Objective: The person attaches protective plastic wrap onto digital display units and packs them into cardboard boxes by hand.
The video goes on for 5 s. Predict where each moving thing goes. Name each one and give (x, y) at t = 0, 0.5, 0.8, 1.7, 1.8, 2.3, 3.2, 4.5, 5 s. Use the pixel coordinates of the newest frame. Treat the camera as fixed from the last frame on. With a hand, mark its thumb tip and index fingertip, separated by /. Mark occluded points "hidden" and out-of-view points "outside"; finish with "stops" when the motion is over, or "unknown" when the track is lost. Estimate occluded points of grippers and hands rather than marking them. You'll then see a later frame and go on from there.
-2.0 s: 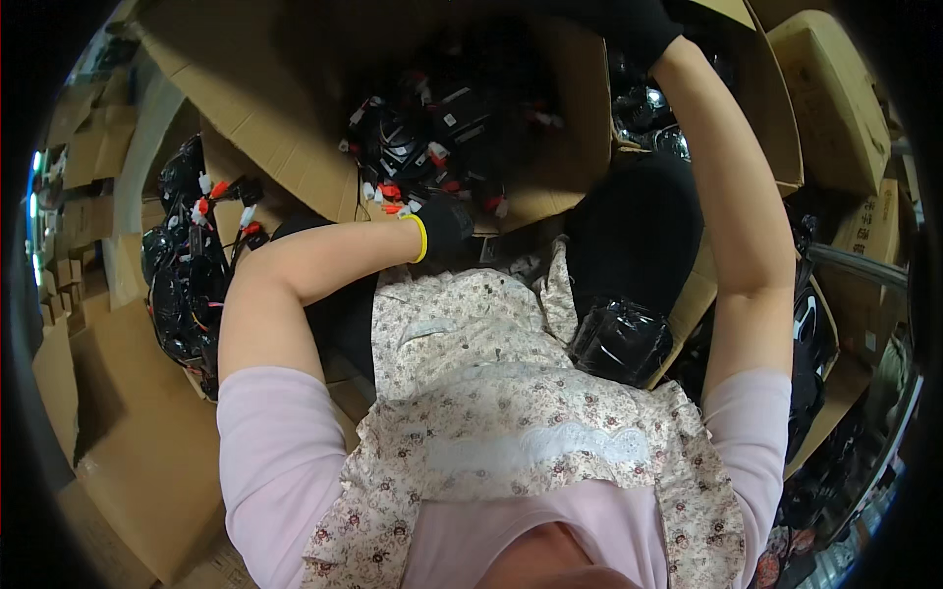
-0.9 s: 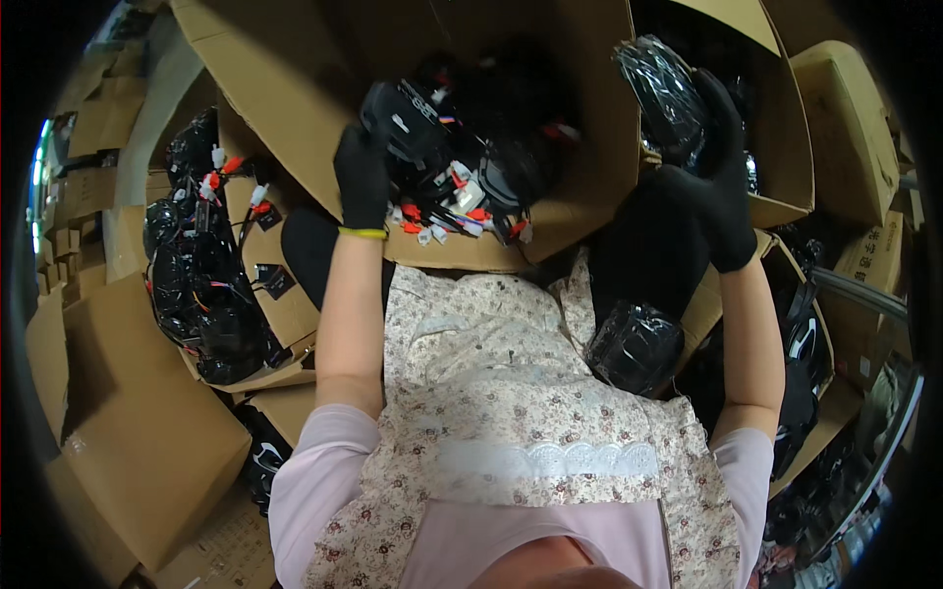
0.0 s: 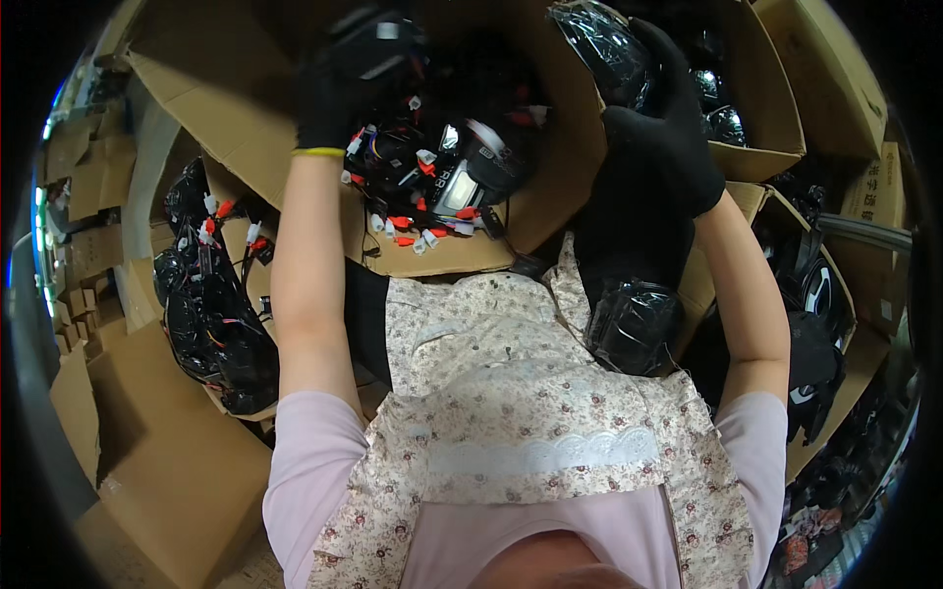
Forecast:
black digital display unit with wires: (371, 52) (249, 104) (445, 128) (441, 173) (426, 169) (449, 172) (539, 214) (534, 210) (545, 210)
clear plastic protective cover: (607, 56) (607, 52) (492, 136) (549, 119) (543, 124) (526, 182) (654, 223) (539, 198) (550, 196)
left hand: (392, 58)/(390, 39) (196, 144)/(208, 112) (412, 106)/(441, 88) (367, 194)/(450, 125) (359, 201)/(441, 122) (353, 182)/(450, 116) (466, 172)/(558, 164) (522, 246)/(515, 163) (536, 243)/(516, 177)
right hand: (619, 114)/(637, 28) (615, 128)/(618, 24) (520, 229)/(528, 93) (567, 165)/(551, 93) (611, 114)/(544, 90) (538, 231)/(532, 121) (659, 286)/(682, 181) (541, 254)/(565, 163) (539, 260)/(561, 178)

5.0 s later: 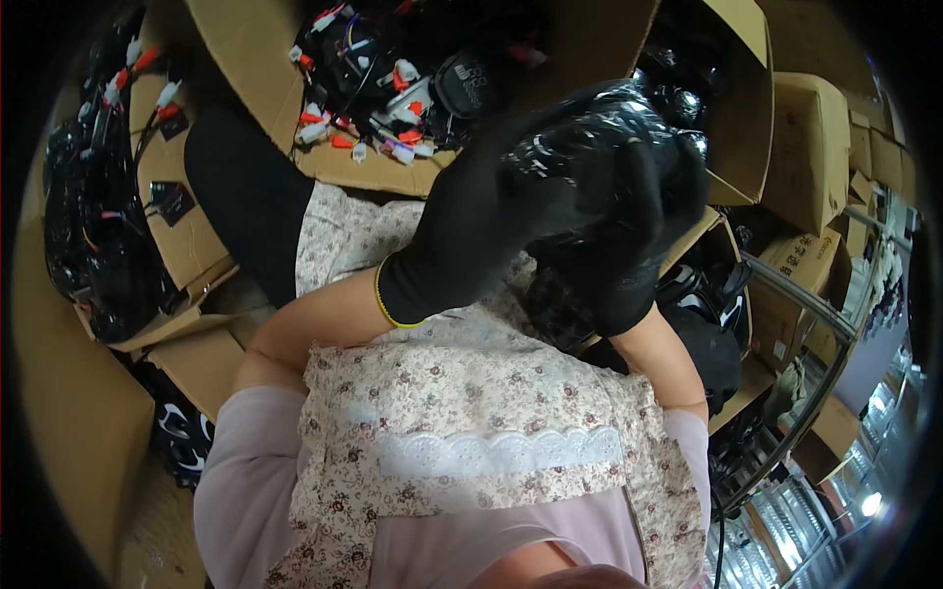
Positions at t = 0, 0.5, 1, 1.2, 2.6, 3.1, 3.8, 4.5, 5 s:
black digital display unit with wires: (578, 159) (556, 170) (525, 94) (533, 114) (510, 142) (500, 134) hidden hidden hidden
clear plastic protective cover: (589, 147) (558, 162) (528, 95) (536, 118) (509, 156) (502, 142) hidden hidden hidden
left hand: (572, 192)/(545, 111) (536, 195)/(529, 129) (501, 124)/(498, 58) (485, 112)/(455, 34) (502, 163)/(504, 132) (506, 149)/(495, 125) unknown
right hand: (533, 207)/(623, 137) (619, 164)/(614, 136) (588, 134)/(651, 76) (567, 137)/(577, 84) (514, 160)/(536, 106) (500, 162)/(532, 98) (689, 140)/(691, 92) (370, 106)/(372, 71) (425, 49)/(428, 18)

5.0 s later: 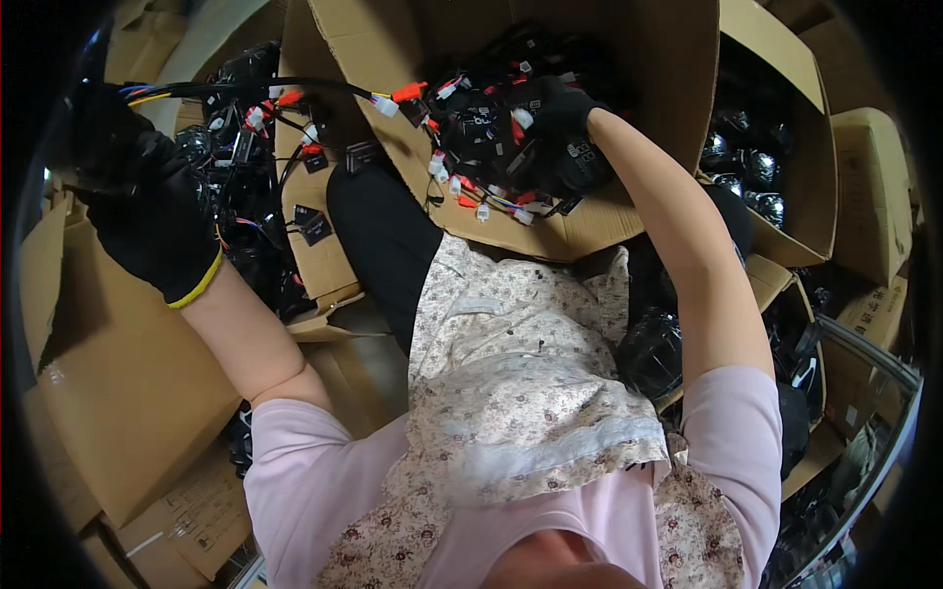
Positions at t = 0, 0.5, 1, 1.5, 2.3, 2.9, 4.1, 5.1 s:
black digital display unit with wires: (81, 110) (114, 127) (62, 200) (169, 126) hidden hidden hidden hidden
black digital display unit with wires: hidden (579, 104) (557, 106) (674, 57) (578, 130) (570, 172) (614, 284) (589, 367)
clear plastic protective cover: (81, 115) (112, 131) (60, 203) (166, 126) hidden hidden hidden hidden
clear plastic protective cover: (711, 267) (711, 267) (711, 267) (711, 267) (711, 267) (690, 261) (694, 214) (755, 240)
left hand: (75, 197)/(77, 124) (103, 186)/(104, 138) (48, 249)/(41, 214) (149, 171)/(157, 133) (405, 93)/(404, 64) (524, 136)/(551, 121) (598, 235)/(611, 223) (642, 367)/(643, 365)
right hand: (530, 122)/(529, 92) (532, 142)/(512, 122) (569, 108)/(563, 90) (755, 36)/(720, 10) (645, 110)/(624, 77) (694, 294)/(729, 225) (669, 238)/(712, 191) (734, 219)/(805, 226)

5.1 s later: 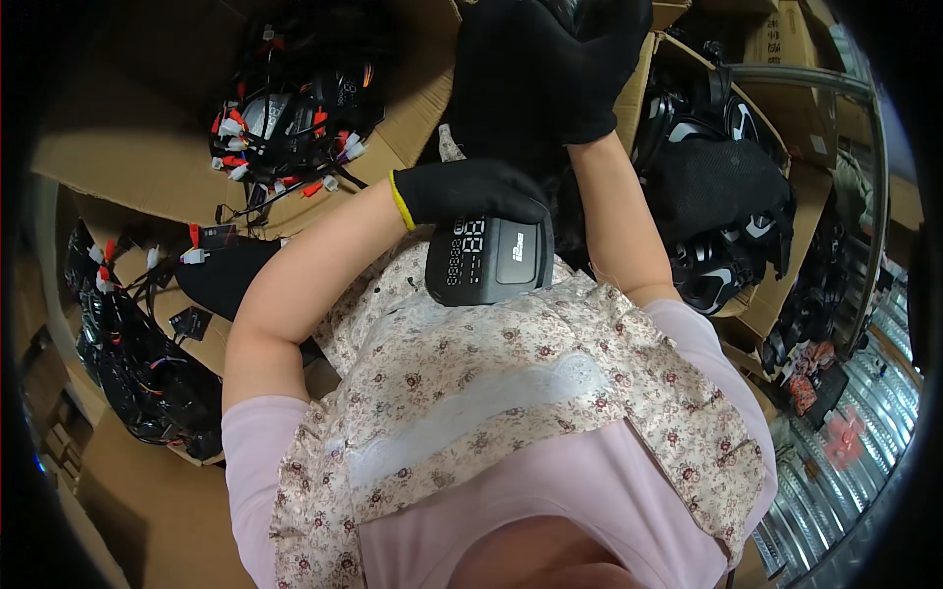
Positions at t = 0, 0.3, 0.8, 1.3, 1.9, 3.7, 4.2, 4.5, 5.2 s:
black digital display unit with wires: (489, 256) (455, 258) (413, 218) (303, 62) (310, 95) (258, 127) (246, 127) (234, 124) (263, 158)
clear plastic protective cover: (567, 15) (518, 12) (415, 22) (315, 51) (302, 90) (260, 130) (256, 136) (236, 128) (274, 167)
left hand: (540, 220)/(548, 216) (486, 201)/(501, 194) (396, 152)/(421, 155) (241, 110)/(263, 63) (311, 130)/(268, 99) (287, 143)/(238, 100) (297, 159)/(252, 109) (202, 164)/(190, 134) (281, 178)/(241, 162)
right hand: (518, 8)/outside outside outside (363, 115)/outside (344, 54)/(331, 10) (301, 131)/(280, 90) (314, 148)/(285, 128) (303, 127)/(284, 35) (301, 177)/(270, 110)

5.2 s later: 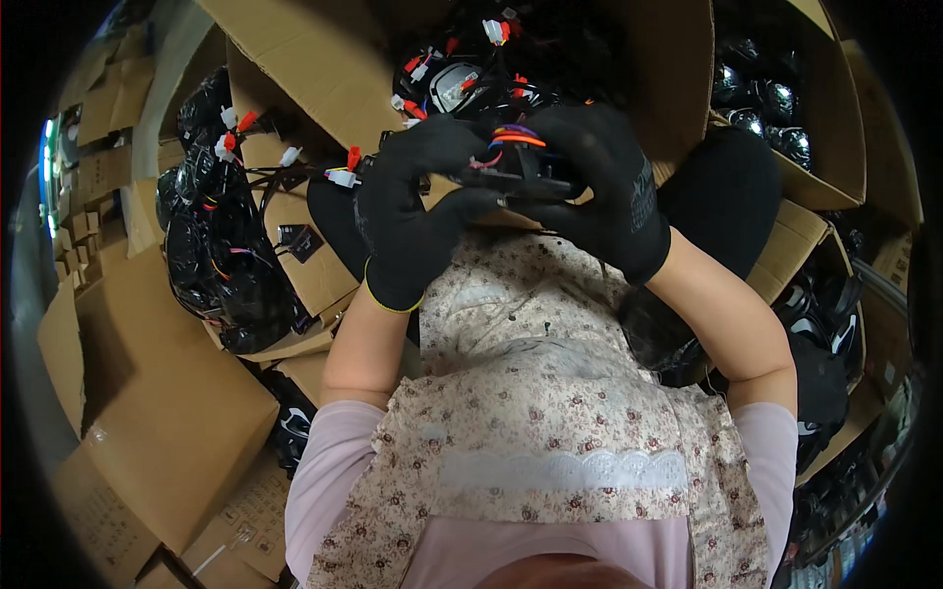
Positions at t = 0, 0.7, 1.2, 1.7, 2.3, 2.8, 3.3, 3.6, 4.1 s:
black digital display unit with wires: (494, 165) (409, 131) (49, 262) hidden (64, 207) hidden hidden hidden hidden
black digital display unit with wires: hidden hidden (461, 109) (498, 12) (499, 84) (468, 57) outside outside (547, 43)
clear plastic protective cover: (498, 180) (406, 136) (51, 267) hidden (62, 209) hidden hidden hidden hidden
left hand: (501, 196)/(472, 157) (327, 159)/(357, 108) unknown
right hand: (514, 202)/(528, 125) (538, 113)/(506, 74) (460, 109)/(444, 26) (552, 11)/outside (506, 47)/(507, 62) (548, 9)/(542, 24) outside unknown

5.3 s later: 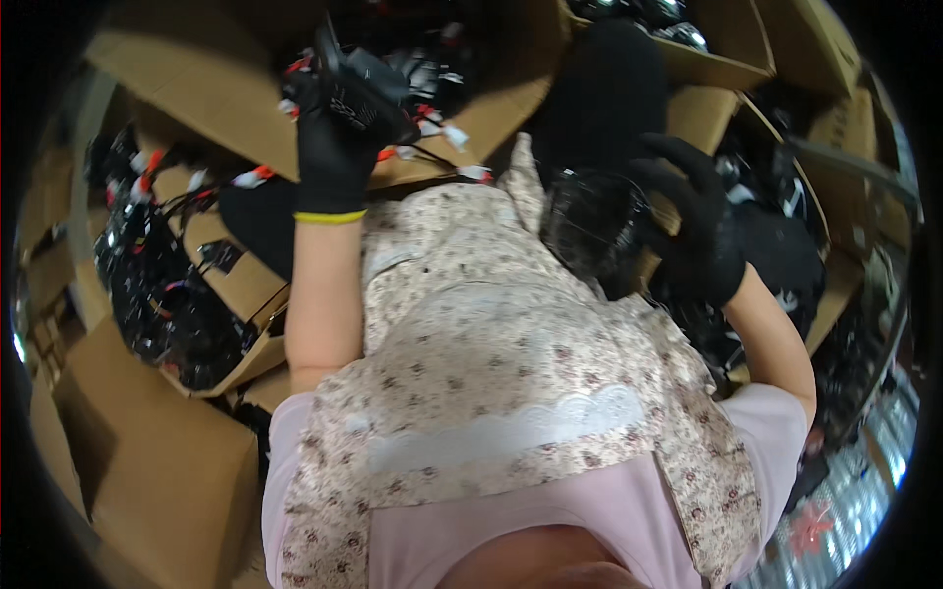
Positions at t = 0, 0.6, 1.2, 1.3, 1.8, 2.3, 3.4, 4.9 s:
black digital display unit with wires: (361, 94) (524, 128) (520, 147) (530, 160) (516, 99) (517, 98) (459, 91) (410, 84)
clear plastic protective cover: (592, 222) (612, 221) (617, 211) (626, 209) (519, 93) (511, 89) (462, 85) (412, 92)
left hand: (306, 78)/(349, 52) (465, 106)/(500, 87) (463, 121)/(497, 100) (483, 138)/(509, 116) (447, 112)/(479, 72) (517, 141)/(486, 82) (452, 135)/(444, 87) (391, 121)/(322, 68)
right hand: (650, 215)/(641, 163) (624, 275)/(631, 175) (620, 278)/(656, 171) (624, 279)/(659, 167) (529, 170)/(556, 54) (518, 159)/(556, 49) (495, 93)/(504, 28) (431, 133)/(442, 44)

